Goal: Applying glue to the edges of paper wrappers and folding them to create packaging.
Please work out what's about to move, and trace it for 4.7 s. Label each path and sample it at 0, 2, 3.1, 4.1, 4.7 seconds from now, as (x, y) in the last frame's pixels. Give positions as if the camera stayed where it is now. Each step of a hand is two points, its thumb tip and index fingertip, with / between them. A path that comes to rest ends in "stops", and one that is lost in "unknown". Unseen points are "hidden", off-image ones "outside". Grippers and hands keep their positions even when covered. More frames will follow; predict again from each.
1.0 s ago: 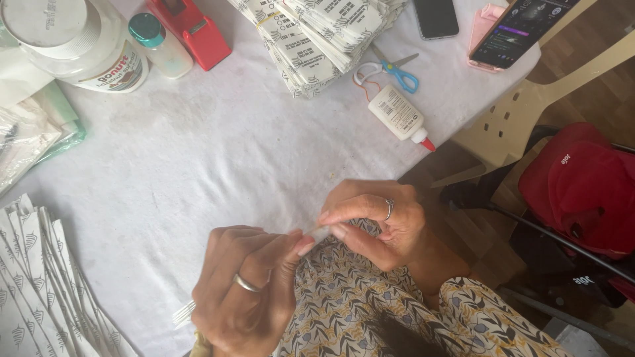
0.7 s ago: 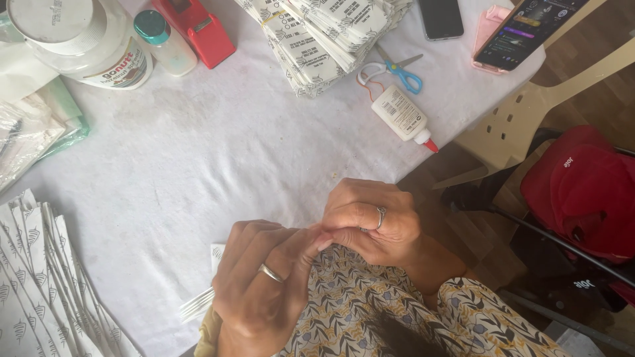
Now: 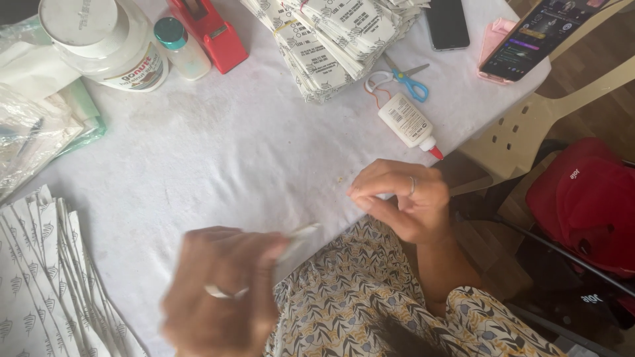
bunch of folded white paper wrappers: (293, 248) hidden outside stops
tapered leaf-print paper wrapper: hidden hidden (177, 197) (228, 173) (259, 154)
stack of leaf-print paper wrappers: (48, 283) (48, 283) (48, 283) (87, 251) (76, 275)
left hand: (288, 237)/(281, 240) (27, 313)/(8, 308) (150, 235)/(114, 219) (193, 241)/(171, 215) (280, 211)/(254, 188)

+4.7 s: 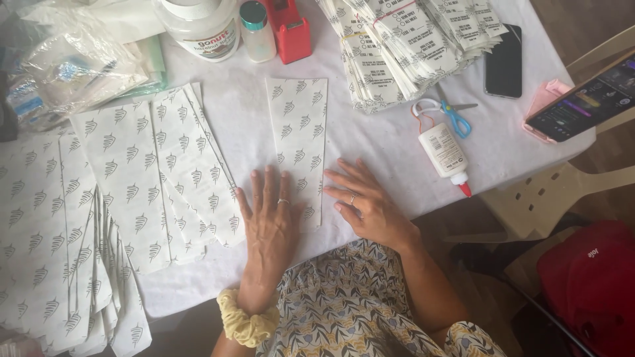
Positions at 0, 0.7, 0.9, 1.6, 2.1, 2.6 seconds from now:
tapered leaf-print paper wrapper: (299, 147) (284, 146) (284, 148) (294, 164) (293, 161) (285, 155)
left hand: (304, 204)/(286, 176) (303, 221)/(296, 205) (307, 228)/(306, 214) (314, 232)/(314, 229) (311, 226)/(312, 220) (237, 241)/(238, 199)
right hand: (331, 209)/(320, 196) (338, 212)/(332, 204) (333, 220)/(329, 211) (327, 228)/(324, 225) (324, 222)/(324, 220) (320, 220)/(311, 213)

